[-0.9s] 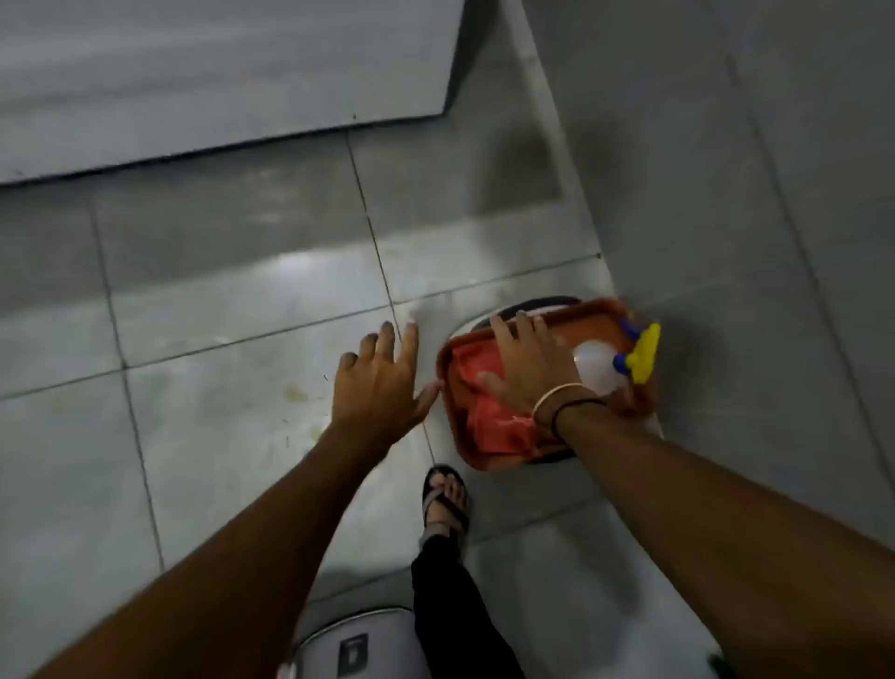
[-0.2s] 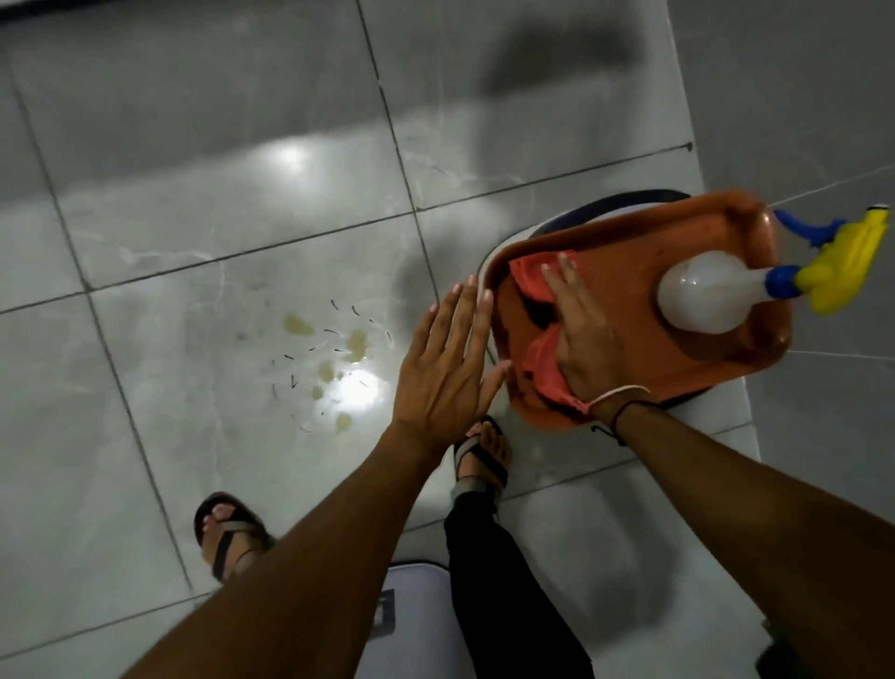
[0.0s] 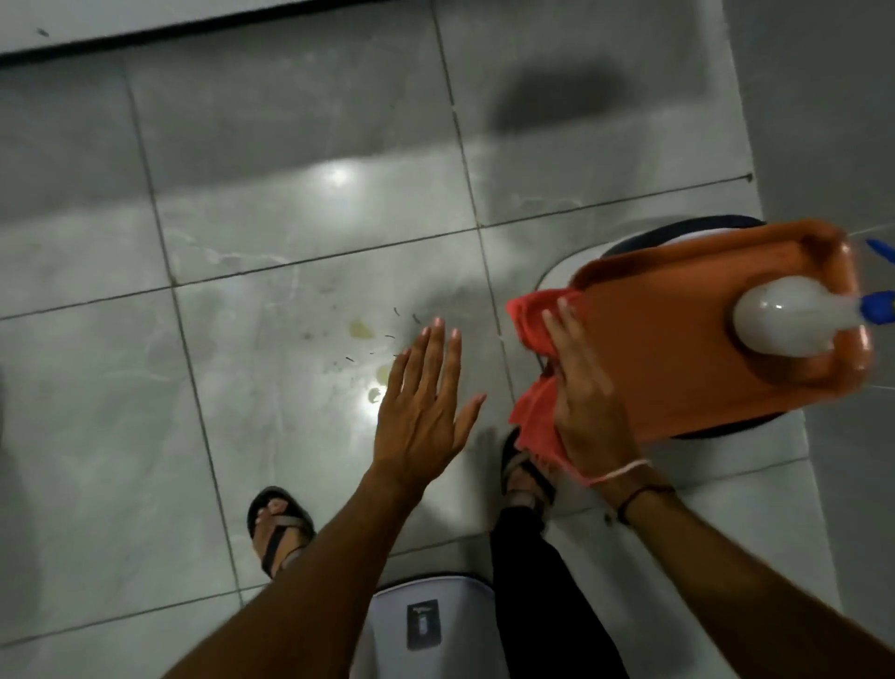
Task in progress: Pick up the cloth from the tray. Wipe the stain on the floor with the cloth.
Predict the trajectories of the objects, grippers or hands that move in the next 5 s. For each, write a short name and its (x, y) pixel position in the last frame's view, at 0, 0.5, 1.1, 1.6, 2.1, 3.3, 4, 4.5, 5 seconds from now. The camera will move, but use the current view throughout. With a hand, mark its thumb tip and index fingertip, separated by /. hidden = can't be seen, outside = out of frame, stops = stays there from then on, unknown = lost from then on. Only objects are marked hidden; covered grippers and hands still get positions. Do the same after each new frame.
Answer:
red cloth: (551, 385) (457, 373) (439, 402) (398, 419) (348, 418) (354, 423) (366, 380) (378, 402) (382, 428)
left hand: (478, 388)/(445, 332) (314, 413)/(285, 381) (305, 415)/(281, 384) (272, 410)/(251, 383) (260, 412)/(236, 384) (256, 411)/(236, 384) (270, 410)/(242, 380) stops
right hand: (574, 371)/(556, 312) (468, 360)/(463, 332) (451, 394)/(434, 367) (409, 418)/(383, 401) (349, 423)/(318, 411) (350, 433)/(323, 424) (363, 380)/(344, 369) (372, 404)/(356, 397) (376, 432)/(359, 423)

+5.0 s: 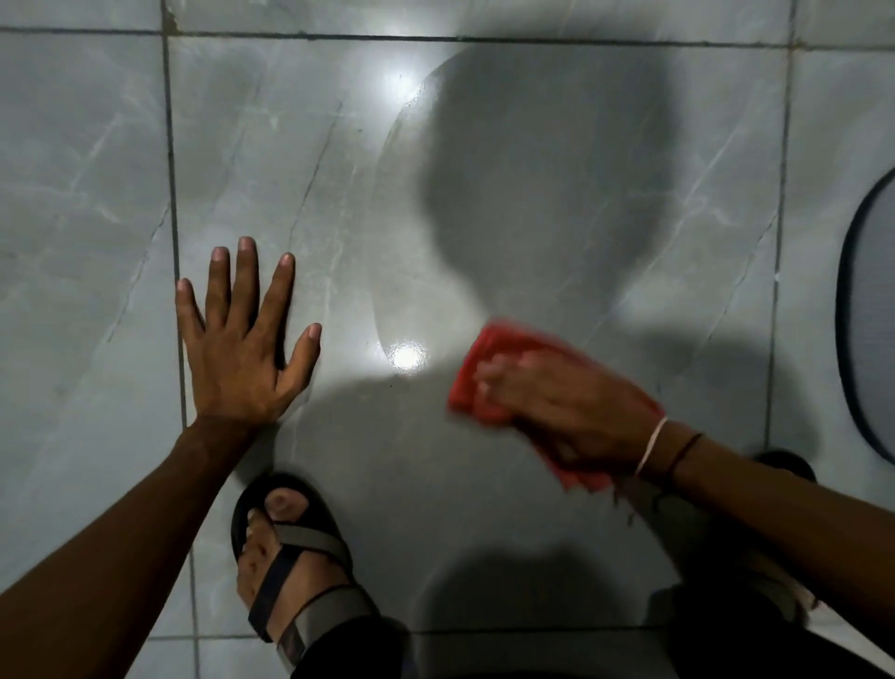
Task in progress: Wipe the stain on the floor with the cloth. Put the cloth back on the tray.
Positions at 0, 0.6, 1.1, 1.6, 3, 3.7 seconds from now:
red cloth: (551, 403) (700, 233) (510, 430) (514, 238) (498, 349) hidden
right hand: (521, 408)/(482, 381) (674, 224)/(672, 167) (489, 461)/(437, 436) (488, 256)/(449, 204) (472, 355)/(441, 317) unknown

